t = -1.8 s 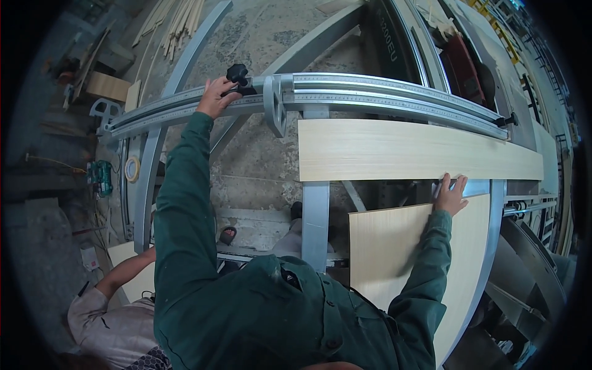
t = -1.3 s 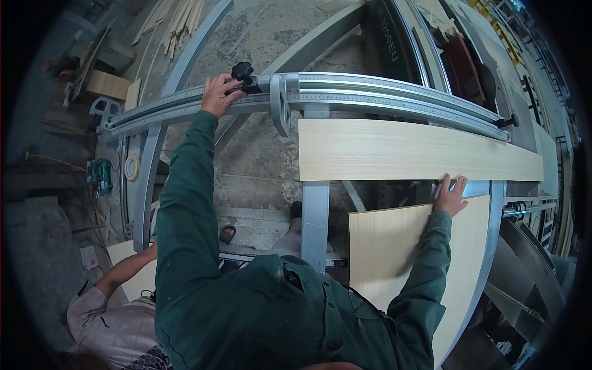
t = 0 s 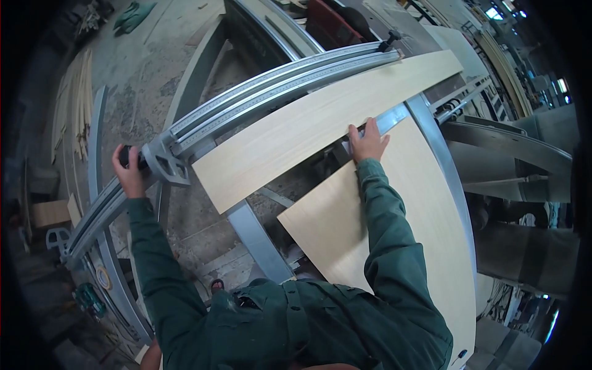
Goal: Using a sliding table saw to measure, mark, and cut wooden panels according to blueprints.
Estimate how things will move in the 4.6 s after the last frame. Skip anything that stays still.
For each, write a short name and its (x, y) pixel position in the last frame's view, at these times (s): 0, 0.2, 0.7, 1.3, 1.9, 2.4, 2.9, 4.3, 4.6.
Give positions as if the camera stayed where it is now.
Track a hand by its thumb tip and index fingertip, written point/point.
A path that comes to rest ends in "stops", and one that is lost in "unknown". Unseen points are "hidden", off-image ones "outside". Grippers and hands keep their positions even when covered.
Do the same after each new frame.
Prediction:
long narrow wooden panel: (328, 116) (329, 115) (321, 119) (328, 108) (336, 100) (337, 100) (334, 100) (274, 40) hidden
sliding saw table with crosscut fence: (245, 100) (245, 100) (245, 100) (245, 100) (273, 78) (261, 85) (240, 93) (182, 24) (182, 24)
left hand: (130, 153)/(123, 151) (181, 200)/(178, 196) (213, 208)/(212, 213) (221, 199)/(209, 203) (314, 79)/(302, 49) (315, 86)/(300, 51) (306, 84)/(289, 53) (238, 10)/outside (168, 26)/(147, 20)
right hand: (351, 125)/(367, 119) (355, 125)/(370, 121) (346, 139)/(365, 126) (354, 130)/(363, 116) (353, 78)/(359, 70) (350, 84)/(356, 75) (343, 87)/(350, 77) (287, 4)/(296, 1) unknown

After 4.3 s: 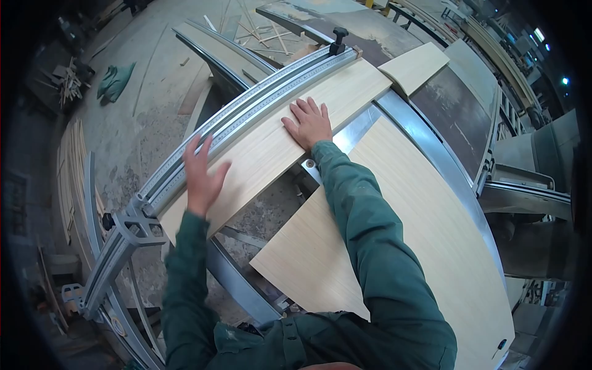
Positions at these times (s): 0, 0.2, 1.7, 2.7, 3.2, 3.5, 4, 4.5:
long narrow wooden panel: (273, 150) hidden (202, 136) (176, 189) stops
black and grey marker pen: hidden hidden hidden (57, 296) (64, 320) (51, 310) (69, 264) (93, 213)
left hand: (219, 164)/(201, 138) (141, 241)/(110, 248) (117, 204)/(123, 180) (107, 302)/(103, 294) (98, 321)/(101, 311) (78, 321)/(84, 314) (74, 282)/(81, 281) (100, 275)/(107, 286)

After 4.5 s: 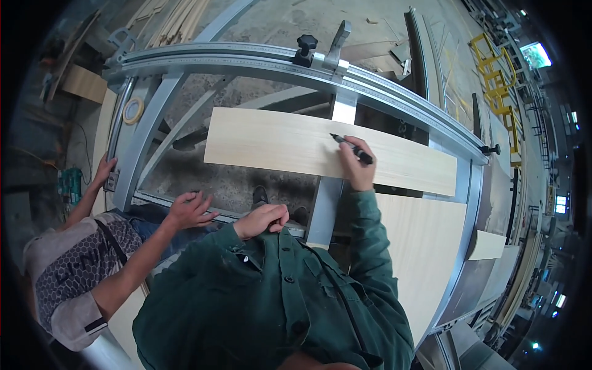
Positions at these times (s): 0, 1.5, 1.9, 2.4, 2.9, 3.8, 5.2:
black and grey marker pen: (352, 149) (359, 163) (361, 162) (367, 164) (371, 163) (389, 235) outside
right hand: (346, 145)/(348, 138) (352, 155)/(353, 152) (354, 156)/(355, 153) (358, 155)/(360, 153) (365, 155)/(366, 154) (380, 225)/(381, 219) outside

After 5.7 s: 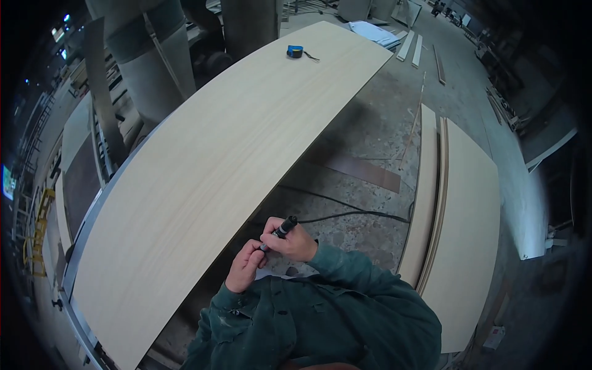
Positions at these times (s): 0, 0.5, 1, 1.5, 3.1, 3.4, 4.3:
black and grey marker pen: (278, 233) (362, 76) (432, 60) (433, 37) hidden hidden hidden
black marker cap: (260, 250) (346, 79) (423, 58) (427, 36) hidden hidden hidden
left hand: (260, 252)/(264, 251) (349, 81)/(348, 79) (425, 58)/(425, 60) (420, 36)/(419, 35) (385, 9)/(382, 7) (370, 1)/outside outside
right hand: (262, 241)/(267, 242) (356, 70)/(358, 74) (429, 57)/(428, 59) (431, 37)/(430, 36) (388, 20)/(388, 21) (368, 17)/(368, 18) (304, 6)/(303, 7)

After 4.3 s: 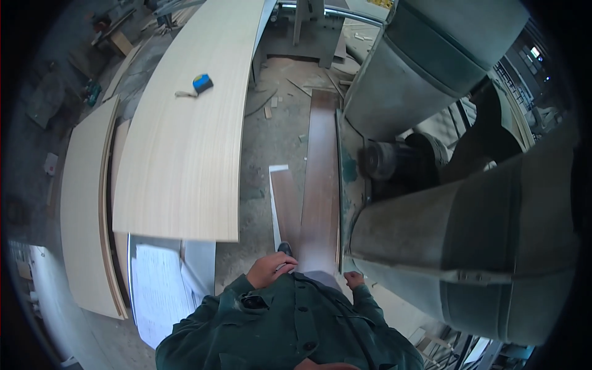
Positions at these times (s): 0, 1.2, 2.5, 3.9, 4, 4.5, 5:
left hand: (293, 268)/(297, 263) outside outside outside outside outside outside
right hand: (345, 272)/(347, 275) (346, 14)/(348, 15) outside outside outside outside outside

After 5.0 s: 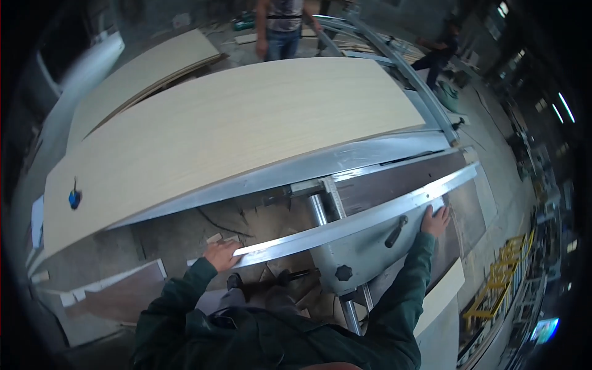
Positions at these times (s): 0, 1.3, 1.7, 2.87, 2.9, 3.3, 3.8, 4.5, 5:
handwritten paper sheet: hidden (40, 214) (40, 214) (29, 218) (29, 221) (29, 227) (27, 227) hidden hidden
left hand: (240, 256)/(238, 248) (47, 283)/(46, 278) unknown
right hand: (428, 207)/(442, 206) (37, 233)/(38, 227) (27, 238)/(27, 234) (26, 226)/(25, 223) stops

